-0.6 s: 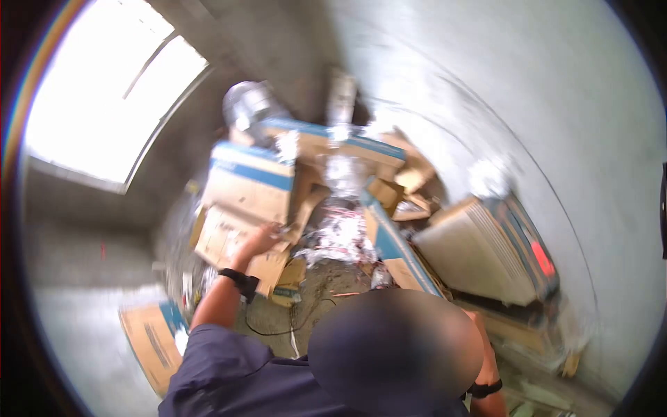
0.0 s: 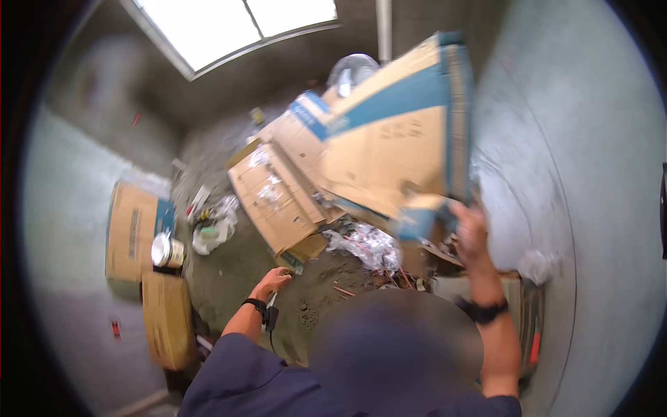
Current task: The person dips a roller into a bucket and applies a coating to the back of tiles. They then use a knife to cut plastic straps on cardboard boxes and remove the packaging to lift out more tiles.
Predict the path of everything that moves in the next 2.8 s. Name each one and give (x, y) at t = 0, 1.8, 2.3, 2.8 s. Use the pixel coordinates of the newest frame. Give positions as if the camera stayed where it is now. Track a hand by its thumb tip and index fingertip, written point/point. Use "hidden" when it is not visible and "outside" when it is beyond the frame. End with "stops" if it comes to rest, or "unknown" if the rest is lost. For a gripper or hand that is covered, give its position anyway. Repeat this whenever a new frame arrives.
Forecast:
brown and blue cardboard tile packaging: (394, 141) (347, 173) stops
clear plastic wrap: hidden (401, 190) (425, 185) (471, 204)
left hand: (290, 277)/(286, 272) (382, 120)/(378, 113) (460, 218)/(462, 211) (486, 185)/(485, 181)
right hand: (453, 204)/(447, 198) (501, 379)/(502, 377) (498, 370)/(502, 372) (496, 370)/(500, 372)

